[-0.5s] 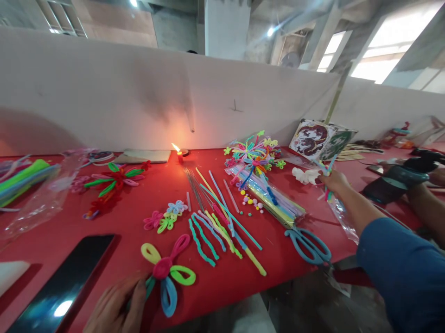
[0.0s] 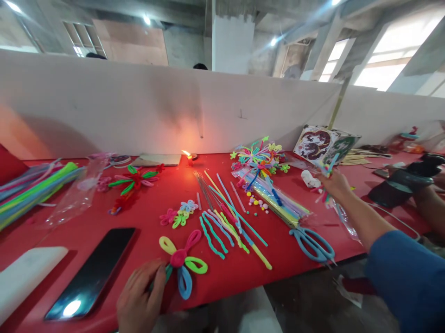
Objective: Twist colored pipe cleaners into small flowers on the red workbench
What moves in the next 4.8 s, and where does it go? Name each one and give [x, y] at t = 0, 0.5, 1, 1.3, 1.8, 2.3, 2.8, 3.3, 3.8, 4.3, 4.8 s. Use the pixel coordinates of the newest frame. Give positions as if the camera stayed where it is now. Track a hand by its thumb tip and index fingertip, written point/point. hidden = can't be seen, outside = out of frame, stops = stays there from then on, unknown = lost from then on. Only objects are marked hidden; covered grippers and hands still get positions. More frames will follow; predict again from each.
bunch of colored pipe cleaners: [330, 174] [314, 199] [302, 233] [234, 271] [227, 291] [227, 309] [218, 310] [207, 303] [199, 302] [205, 305] [202, 311]
left hand: [164, 270]/[164, 265] [210, 275]/[212, 262] [225, 286]/[228, 300] [219, 277]/[221, 286] [239, 302]/[241, 290] outside/[249, 328] [238, 308]/[232, 313] [221, 285]/[223, 290] [217, 288]/[218, 287] [223, 300]/[228, 290] [222, 300]/[226, 292]
right hand: [315, 172]/[314, 172] [302, 187]/[302, 182] [291, 217]/[291, 212] [226, 260]/[228, 251] [218, 268]/[212, 269] [224, 258]/[217, 236] [238, 259]/[238, 255] [243, 250]/[242, 252] [227, 265]/[229, 263] [222, 280]/[227, 272] [224, 283]/[230, 270]

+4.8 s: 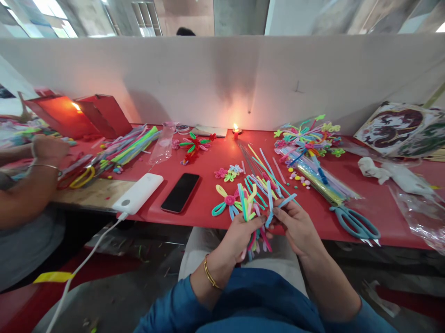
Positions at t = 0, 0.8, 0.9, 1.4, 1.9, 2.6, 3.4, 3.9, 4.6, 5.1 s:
bunch of colored pipe cleaners: [254, 220] [257, 225] [256, 225] [256, 221] [262, 218] [256, 219] [246, 216] [246, 216] [253, 221] [255, 221]
left hand: [270, 216]/[270, 217] [275, 223]/[271, 226] [271, 219]/[270, 224] [274, 219]/[273, 221] [282, 232]/[277, 231] [277, 221]/[269, 221] [260, 208]/[264, 209] [263, 211]/[261, 213] [270, 219]/[267, 229] [273, 224]/[271, 231]
right hand: [273, 207]/[275, 205] [278, 207]/[274, 204] [286, 203]/[282, 200] [269, 209]/[259, 206] [268, 209]/[257, 202] [260, 214]/[260, 209] [266, 213]/[266, 212] [265, 216]/[261, 213] [279, 205]/[281, 209] [277, 209]/[278, 207]

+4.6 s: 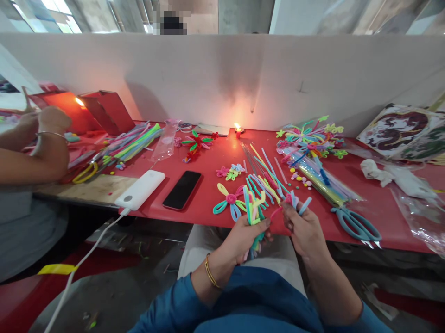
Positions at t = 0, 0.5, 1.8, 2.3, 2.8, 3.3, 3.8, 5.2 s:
bunch of colored pipe cleaners: [254, 220] [256, 220] [254, 219] [254, 216] [258, 203] [279, 210] [280, 215] [267, 207]
left hand: [272, 218]/[269, 228] [275, 223]/[272, 230] [271, 216]/[269, 228] [269, 216]/[268, 227] [250, 222]/[253, 195] [197, 186]/[182, 172] [196, 190]/[185, 173] [269, 215]/[270, 223]
right hand: [281, 204]/[282, 208] [279, 208]/[280, 206] [286, 204]/[283, 206] [266, 218]/[265, 224] [244, 214]/[247, 215] [267, 203]/[272, 207] [269, 206]/[275, 209] [270, 205]/[269, 205]

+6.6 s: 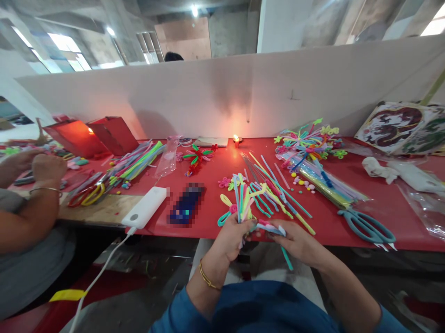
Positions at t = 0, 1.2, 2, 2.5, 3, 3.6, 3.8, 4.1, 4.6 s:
bunch of colored pipe cleaners: [248, 215] [262, 225] [244, 211] [264, 216] [269, 223] [265, 223] [257, 226] stops
left hand: [260, 219]/[256, 220] [273, 232]/[270, 244] [253, 215]/[256, 218] [267, 223]/[267, 230] [277, 236]/[273, 246] [268, 225]/[269, 241] [267, 225]/[264, 239] [271, 227]/[267, 240] [272, 230]/[269, 243]
right hand: [267, 237]/[263, 237] [286, 209]/[283, 215] [268, 211]/[267, 212] [266, 214]/[266, 210] [277, 210]/[282, 216] [268, 215]/[271, 222] [272, 212]/[281, 223] [282, 206]/[283, 210] [291, 203]/[294, 208]

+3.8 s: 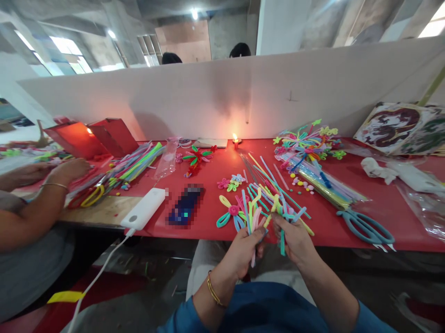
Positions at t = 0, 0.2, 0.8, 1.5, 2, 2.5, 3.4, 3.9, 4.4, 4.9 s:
bunch of colored pipe cleaners: [256, 227] [256, 227] [257, 229] [252, 225] [244, 219] [227, 211] [262, 232] [267, 233] [252, 222] [267, 229]
left hand: [266, 226]/[262, 240] [269, 228]/[266, 241] [270, 231]/[268, 244] [267, 229]/[263, 239] [255, 227]/[250, 237] [241, 212]/[238, 227] [273, 246]/[267, 253] [276, 243]/[271, 258] [264, 223]/[259, 236] [276, 236]/[267, 244]
right hand: [271, 213]/[279, 224] [281, 206]/[282, 211] [289, 203]/[292, 209] [286, 208]/[287, 204] [295, 210]/[298, 205] [297, 200]/[301, 209] [264, 219]/[265, 223] [288, 200]/[289, 205] [291, 202]/[291, 202] [276, 212]/[274, 212]

